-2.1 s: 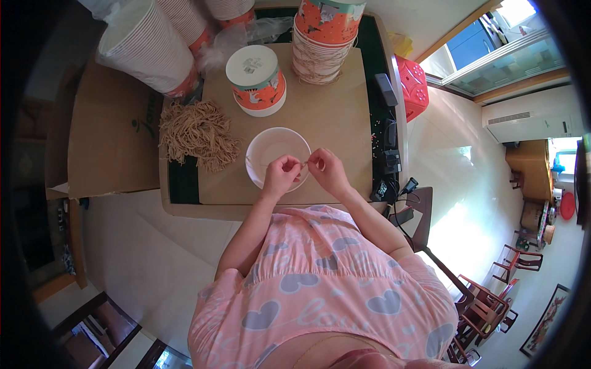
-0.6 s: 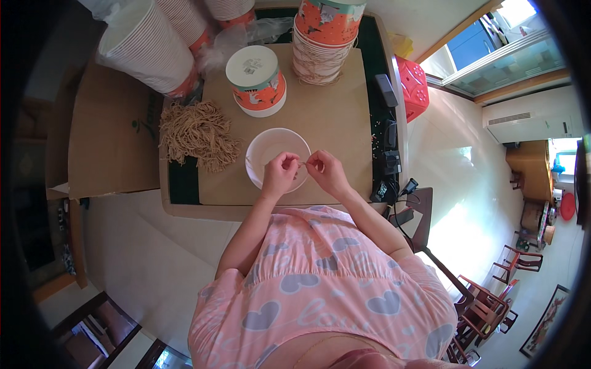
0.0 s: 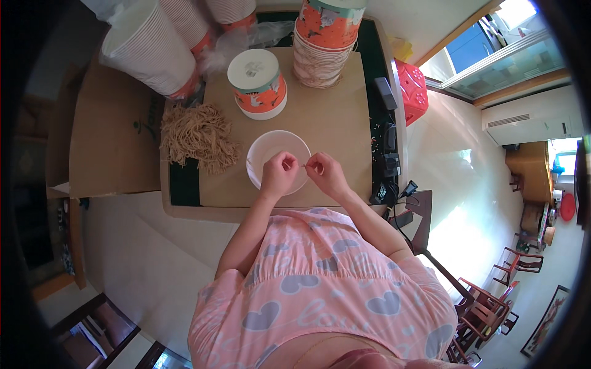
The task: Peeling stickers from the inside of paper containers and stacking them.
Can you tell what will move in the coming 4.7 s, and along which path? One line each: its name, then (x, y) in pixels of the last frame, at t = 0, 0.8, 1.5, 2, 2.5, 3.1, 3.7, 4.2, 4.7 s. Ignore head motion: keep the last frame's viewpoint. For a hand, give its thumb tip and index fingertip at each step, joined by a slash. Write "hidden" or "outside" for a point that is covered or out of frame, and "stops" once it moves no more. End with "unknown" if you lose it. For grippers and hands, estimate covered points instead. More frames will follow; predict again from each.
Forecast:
left hand: (297, 163)/(294, 162) (299, 166)/(297, 165) (299, 165)/(297, 164) (286, 167)/(286, 159) (300, 172)/(297, 163) stops

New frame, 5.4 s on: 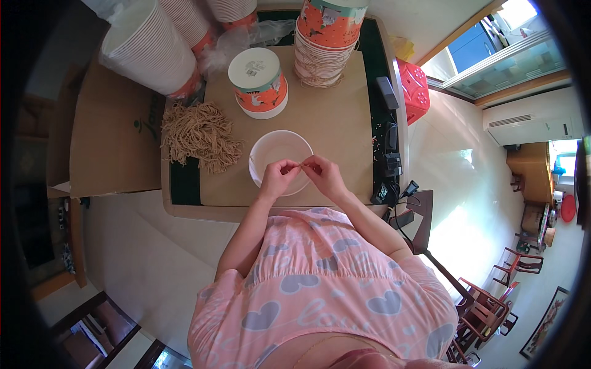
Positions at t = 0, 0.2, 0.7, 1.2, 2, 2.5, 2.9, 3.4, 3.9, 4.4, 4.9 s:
orange paper bucket with white interior and twine handle: (282, 163) (282, 163) (282, 164) (283, 165) (282, 164) (280, 162) (282, 176) (297, 188) (301, 189) (328, 6) outside
left hand: (298, 168)/(298, 167) (298, 167)/(298, 165) (297, 164)/(297, 164) (298, 161)/(297, 164) (296, 158)/(295, 160) (302, 166)/(302, 167) (311, 169)/(310, 169) (268, 171)/(267, 166) (273, 179)/(276, 188) (270, 1)/outside outside
right hand: (305, 168)/(305, 165) (305, 169)/(305, 165) (304, 171)/(305, 167) (305, 169)/(306, 166) (305, 169)/(305, 167) (314, 168)/(314, 165) (319, 164)/(318, 158) (316, 160)/(317, 159) (320, 172)/(315, 172) (386, 24)/outside (362, 28)/(343, 1)

